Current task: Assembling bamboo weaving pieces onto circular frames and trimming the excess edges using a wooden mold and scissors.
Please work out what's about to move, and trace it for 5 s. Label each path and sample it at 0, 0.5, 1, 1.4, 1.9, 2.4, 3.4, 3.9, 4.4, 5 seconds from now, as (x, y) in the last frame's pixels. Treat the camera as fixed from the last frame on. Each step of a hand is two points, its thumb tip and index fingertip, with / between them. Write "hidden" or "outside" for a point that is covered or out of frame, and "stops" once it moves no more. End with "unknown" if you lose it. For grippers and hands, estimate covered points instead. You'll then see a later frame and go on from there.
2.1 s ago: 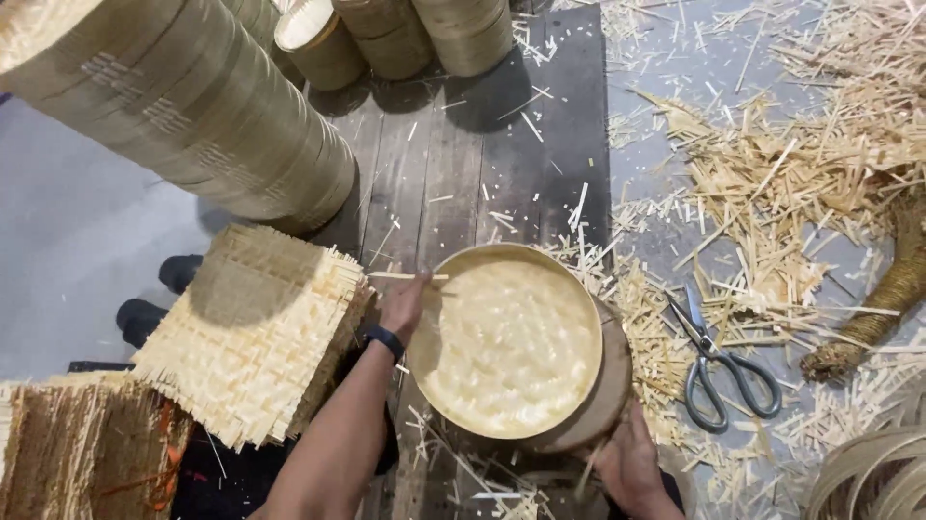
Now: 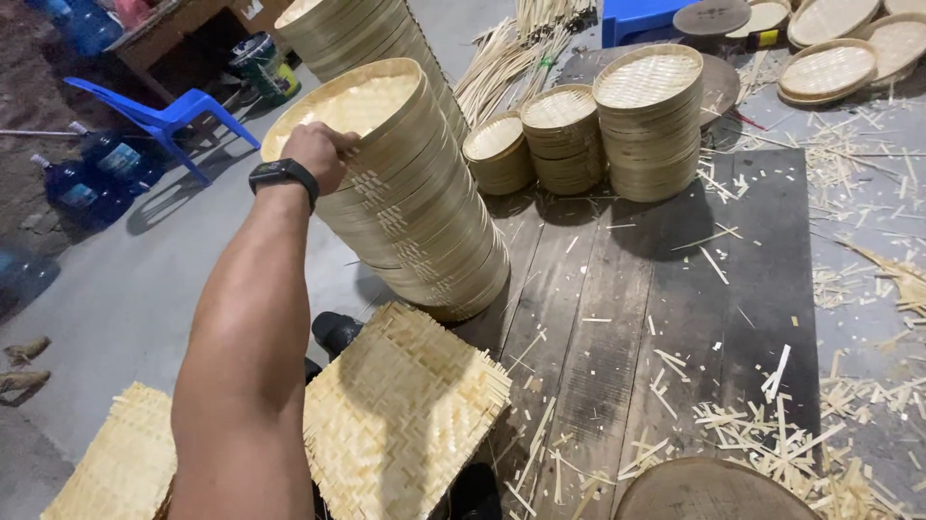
round woven bamboo tray: (344, 111) (319, 138) (319, 138) (319, 138) hidden hidden hidden hidden hidden hidden
woven bamboo mat: (398, 412) (380, 391) (418, 411) outside (685, 519) (686, 515) (679, 507) (630, 464) (689, 519) (689, 519)
thin bamboo hoop: hidden hidden hidden hidden hidden hidden hidden outside hidden (729, 505)
left hand: (338, 153)/(353, 138) (457, 399)/(425, 328) (464, 430)/(466, 411) outside (577, 477)/(563, 479) (575, 481)/(555, 485) (571, 476)/(549, 482) (555, 451)/(520, 415) (663, 466)/(642, 442) (557, 419)/(569, 442)

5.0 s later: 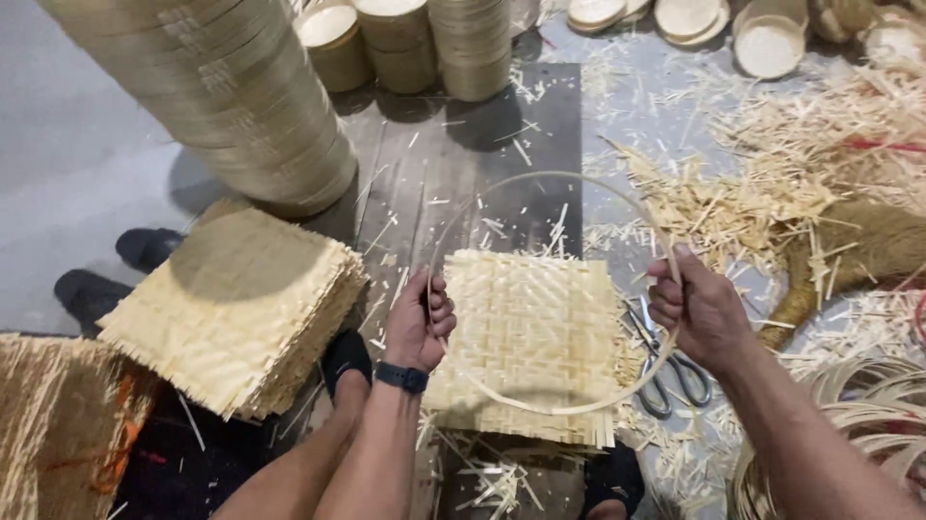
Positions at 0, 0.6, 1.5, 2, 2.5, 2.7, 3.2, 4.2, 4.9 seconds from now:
woven bamboo mat: (527, 347) (527, 347) (527, 347) (527, 347) (527, 347) (527, 347) (522, 316) (512, 328) (518, 325)
thin bamboo hoop: (554, 293) (534, 322) (525, 331) (523, 335) (539, 322) (543, 310) (522, 324) stops
left hand: (423, 268)/(435, 284) (446, 302)/(442, 295) (443, 331)/(435, 321) (442, 331)/(436, 322) (530, 247)/(527, 240) (528, 234)/(528, 238) (515, 251)/(506, 263) (513, 250)/(496, 267) (437, 281)/(432, 288)
right hand: (684, 243)/(656, 271) (617, 322)/(621, 307) (600, 328)/(610, 325) (600, 333)/(606, 330) (482, 401)/(492, 349) (495, 384)/(500, 350) (531, 245)/(530, 252) (568, 272)/(564, 300) (618, 288)/(626, 286)

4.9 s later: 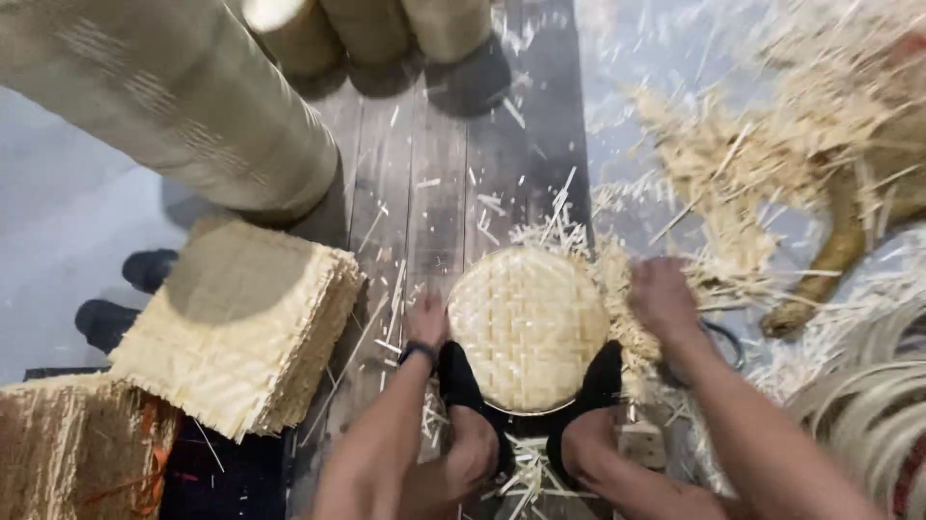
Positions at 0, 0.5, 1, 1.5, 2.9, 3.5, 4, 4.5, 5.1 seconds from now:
round wooden mold: hidden hidden (541, 312) (541, 376) (525, 371) (521, 368) (523, 370) (518, 365) (524, 380)
woven bamboo mat: (527, 329) (528, 330) (544, 349) (550, 380) (528, 376) (524, 373) (523, 369) (518, 364) (522, 376)
thin bamboo hoop: (527, 334) (528, 334) (544, 342) (544, 376) (527, 371) (524, 368) (526, 370) (521, 365) (527, 380)
large metal scissors: (715, 341) (715, 341) (715, 341) (687, 333) (629, 343) (650, 348) (632, 342) (629, 334) (603, 328)
left hand: (439, 289)/(437, 295) (437, 313)/(438, 328) (402, 303)/(433, 311) (529, 336)/(486, 322) (568, 399)/(556, 329) (577, 376)/(533, 339) (575, 412)/(540, 352) (541, 433)/(543, 369) (520, 445)/(547, 388)
right hand: (631, 280)/(641, 275) (643, 341)/(648, 346) (678, 305)/(649, 314) (678, 377)/(708, 362) (635, 356)/(648, 347) (650, 364)/(667, 351) (634, 359)/(649, 345) (634, 352)/(647, 332) (611, 344)/(638, 331)

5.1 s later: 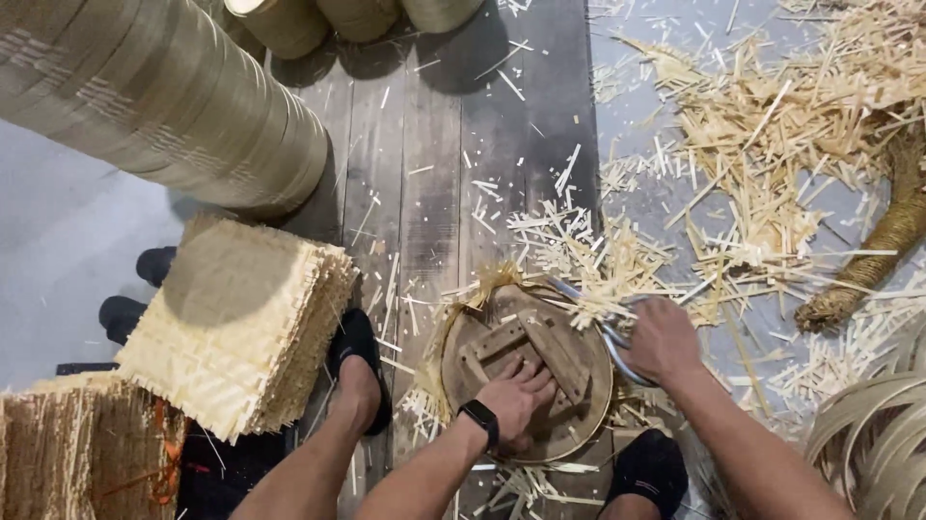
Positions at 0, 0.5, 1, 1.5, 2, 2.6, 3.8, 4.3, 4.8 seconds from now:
round wooden mold: (527, 374) (516, 374) (522, 371) (523, 371) (522, 363) (526, 366) (527, 380) (524, 382) (511, 386)
large metal scissors: (608, 319) (610, 330) (599, 321) (605, 317) (618, 324) (661, 323) (606, 316) (730, 327) (707, 327)
left hand: (521, 441)/(551, 382) (570, 377)/(518, 322) (564, 399)/(538, 326) (550, 420)/(556, 345) (577, 377)/(519, 333) (564, 422)/(539, 348) (518, 413)/(549, 386) (531, 338)/(536, 328) (564, 306)/(547, 310)
right hand: (619, 336)/(649, 321) (621, 354)/(643, 328) (615, 342)/(643, 325) (632, 337)/(643, 327) (635, 336)/(635, 315) (657, 347)/(677, 333) (624, 339)/(649, 330) (710, 355)/(769, 346) (594, 376)/(597, 382)

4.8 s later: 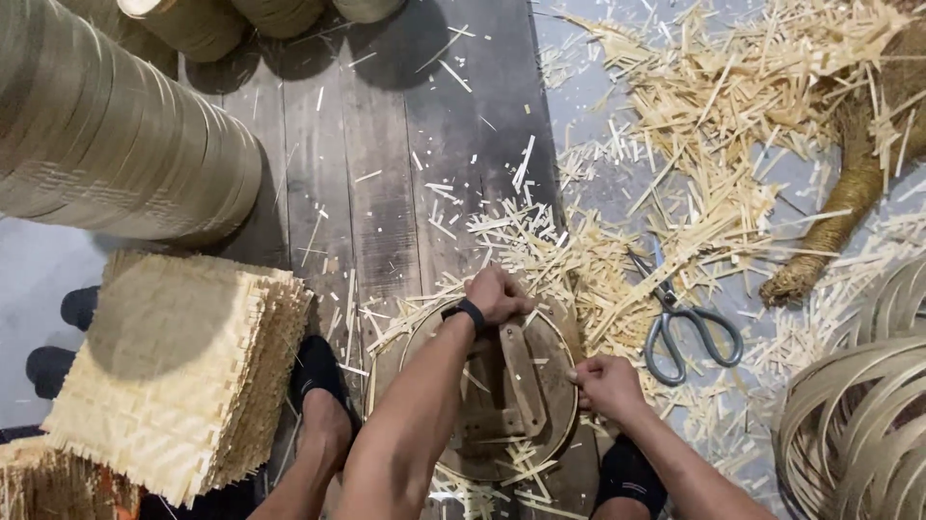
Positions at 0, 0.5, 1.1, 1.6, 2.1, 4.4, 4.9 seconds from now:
round wooden mold: (489, 387) (500, 388) (511, 363) (500, 342) (611, 398) (510, 353) (510, 353)
woven bamboo mat: hidden hidden hidden hidden (461, 319) outside outside
thin bamboo hoop: (489, 387) (499, 390) (510, 365) (495, 355) (461, 319) outside outside
left hand: (536, 302)/(520, 306) (436, 328)/(430, 328) (467, 427)/(457, 425) (458, 384)/(439, 378) (407, 315)/(416, 299) outside (268, 389)/(239, 372)
right hand: (572, 370)/(575, 375) (582, 406)/(585, 399) (592, 390)/(599, 391) (549, 360)/(554, 332) (667, 355)/(653, 335) unknown

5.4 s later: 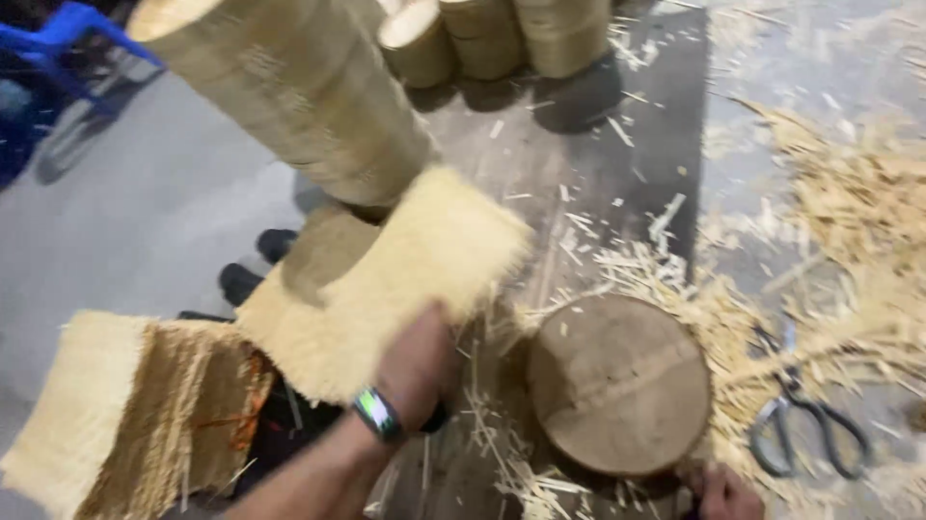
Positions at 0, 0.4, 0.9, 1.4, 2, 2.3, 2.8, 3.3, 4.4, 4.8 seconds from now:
woven bamboo mat: (405, 286) (622, 386) (619, 367) (652, 373) (608, 358) (590, 352) (618, 363) stops
thin bamboo hoop: hidden hidden hidden hidden hidden outside outside hidden (643, 295) (638, 369)
left hand: (447, 340)/(446, 328) (581, 436)/(570, 439) (535, 357)/(519, 361) (615, 436)/(617, 431) (522, 357)/(506, 358) (515, 344)/(486, 318) (516, 318)/(470, 289) (759, 337)/(737, 294) (625, 359)/(628, 366) (517, 306)/(534, 324)
right hand: (713, 465)/(696, 471) (712, 411)/(716, 413) (708, 400)/(728, 398) (610, 416)/(615, 369) (681, 404)/(700, 368) outside outside unknown

